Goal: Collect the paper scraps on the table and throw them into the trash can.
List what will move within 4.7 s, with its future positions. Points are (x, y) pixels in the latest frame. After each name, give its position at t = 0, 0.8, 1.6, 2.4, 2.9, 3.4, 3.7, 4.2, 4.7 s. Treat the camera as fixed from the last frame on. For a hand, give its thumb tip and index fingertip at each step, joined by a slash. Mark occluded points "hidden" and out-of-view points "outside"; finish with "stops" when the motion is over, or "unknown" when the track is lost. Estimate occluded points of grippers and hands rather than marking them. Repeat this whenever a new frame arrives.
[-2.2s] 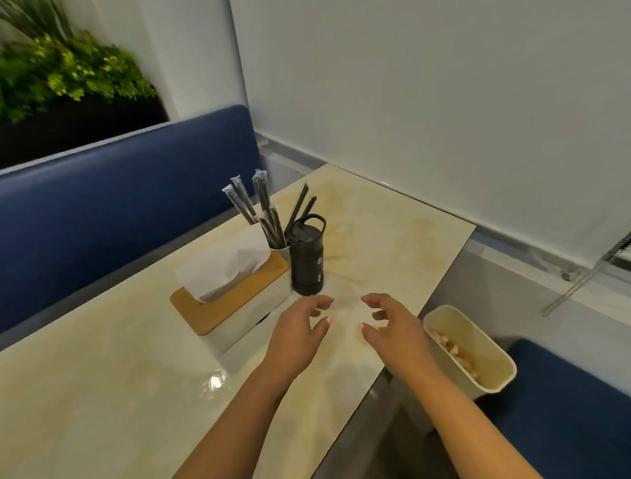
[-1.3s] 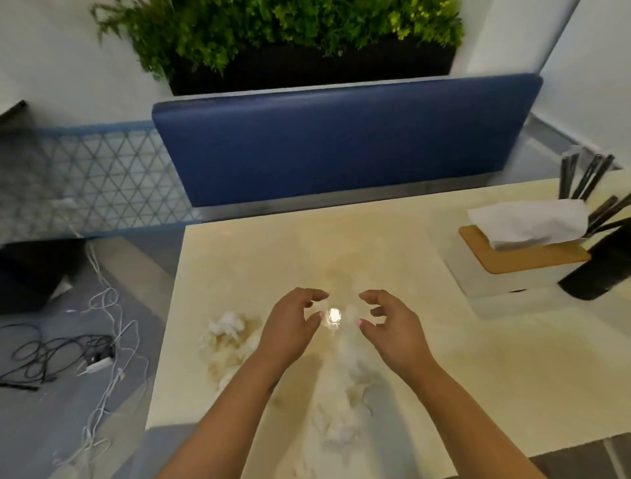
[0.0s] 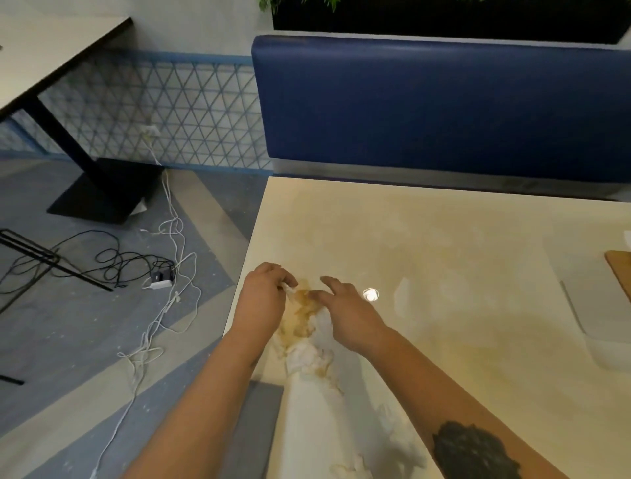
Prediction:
crumpled white paper scrap: (288, 288) (293, 301) (447, 306) outside outside outside outside outside outside
stained crumpled paper scrap: (310, 304) (312, 309) (478, 320) outside outside outside outside outside outside
left hand: (267, 288)/(289, 284) (274, 299)/(297, 297) (420, 297)/(445, 304) outside outside outside outside outside outside
right hand: (341, 315)/(308, 287) (336, 320)/(319, 316) (496, 339)/(480, 327) outside outside outside outside outside outside

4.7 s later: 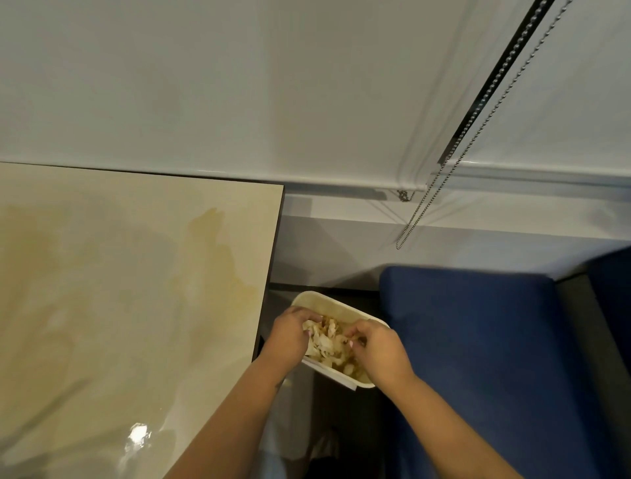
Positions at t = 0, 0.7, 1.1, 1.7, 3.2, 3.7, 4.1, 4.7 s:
left hand: (307, 329)/(321, 317) (313, 350)/(320, 331) (273, 443)/(281, 412) outside unknown
right hand: (350, 339)/(341, 330) (340, 361)/(332, 344) (308, 446)/(299, 422) outside unknown

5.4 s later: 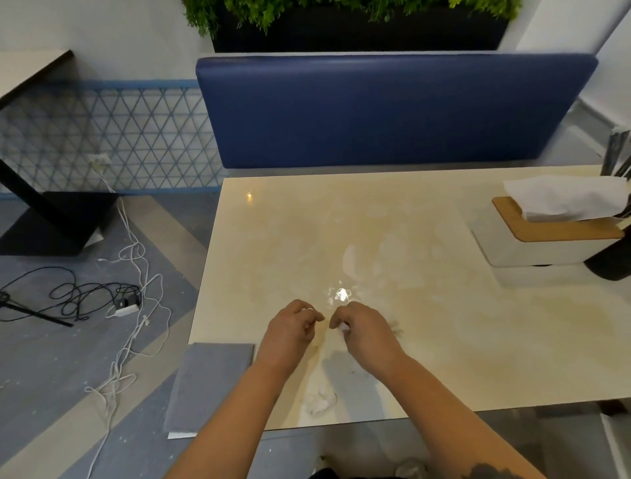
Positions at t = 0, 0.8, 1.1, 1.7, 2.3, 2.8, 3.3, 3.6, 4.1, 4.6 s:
crumpled white paper scrap: (309, 313) (504, 284) outside outside outside outside outside outside hidden hidden
small white paper scrap: (344, 327) (536, 318) outside outside outside outside outside outside hidden hidden
left hand: (306, 325)/(318, 318) (473, 297)/(488, 300) (591, 313)/(612, 319) outside outside outside outside outside outside outside
right hand: (347, 323)/(330, 324) (534, 323)/(517, 314) outside outside outside outside outside outside outside outside

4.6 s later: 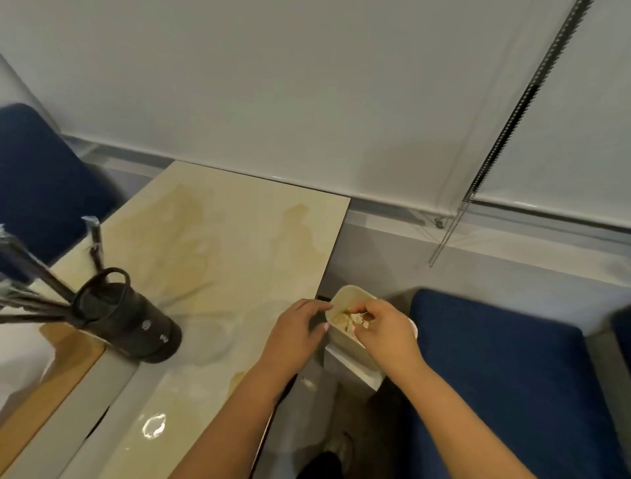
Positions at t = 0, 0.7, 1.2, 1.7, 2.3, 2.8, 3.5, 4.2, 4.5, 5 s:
crumpled white paper scrap: hidden hidden hidden outside outside outside outside outside outside (291, 443)
crumpled white paper scrap: hidden hidden hidden outside outside outside outside outside outside (246, 461)
left hand: (325, 323)/(333, 304) (155, 466)/(161, 431) outside outside unknown
right hand: (352, 323)/(348, 311) (179, 450)/(168, 431) outside outside outside outside outside outside outside (281, 443)/(289, 440)

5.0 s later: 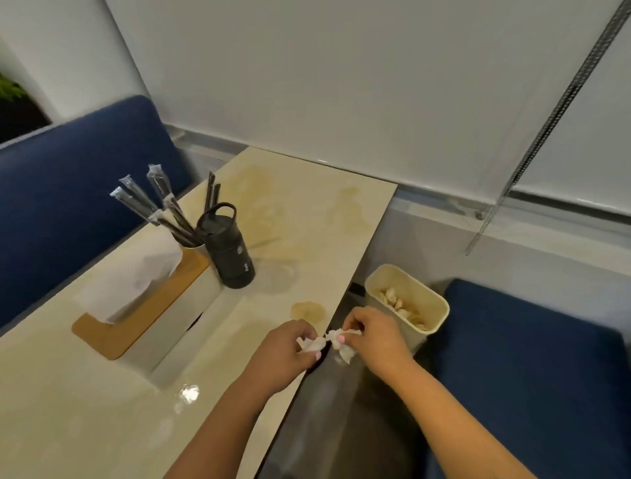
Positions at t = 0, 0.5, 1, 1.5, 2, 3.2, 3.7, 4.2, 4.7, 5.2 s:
crumpled white paper scrap: (342, 344) (428, 313) (444, 286) (433, 278) (410, 281) hidden hidden hidden hidden hidden
crumpled white paper scrap: (311, 345) (392, 301) (406, 274) (399, 275) (396, 273) hidden hidden hidden hidden hidden
flat yellowish paper scrap: (308, 313) (308, 313) (308, 313) (308, 313) (308, 313) (308, 313) (306, 308) (327, 293) (389, 292) (405, 275)
left hand: (320, 351)/(317, 340) (399, 308)/(399, 298) (405, 277)/(410, 269) (394, 276)/(404, 269) (392, 273)/(401, 263) (310, 319)/(305, 288) (297, 307)/(300, 308) (321, 293)/(324, 288) (390, 294)/(393, 286) (398, 274)/(406, 263)
right hand: (337, 334)/(344, 333) (429, 306)/(436, 304) (444, 280)/(452, 277) (434, 272)/(437, 270) (420, 281)/(418, 274) (327, 300)/(326, 283) (314, 306)/(306, 290) (327, 292)/(325, 290) (386, 291)/(388, 288) (422, 276)/(416, 271)

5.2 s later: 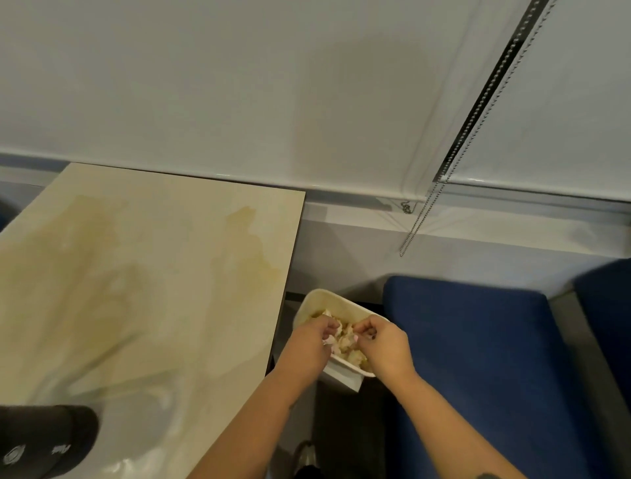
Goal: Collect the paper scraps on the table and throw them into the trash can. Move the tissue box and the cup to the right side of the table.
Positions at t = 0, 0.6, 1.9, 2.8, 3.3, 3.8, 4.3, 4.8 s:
flat yellowish paper scrap: (341, 339) (347, 325) hidden hidden hidden hidden hidden hidden
left hand: (331, 343)/(339, 321) (343, 330)/(344, 309) (138, 472)/(130, 430) outside outside outside outside outside
right hand: (362, 337)/(354, 332) (352, 335)/(349, 318) (151, 434)/(140, 420) outside outside outside outside outside

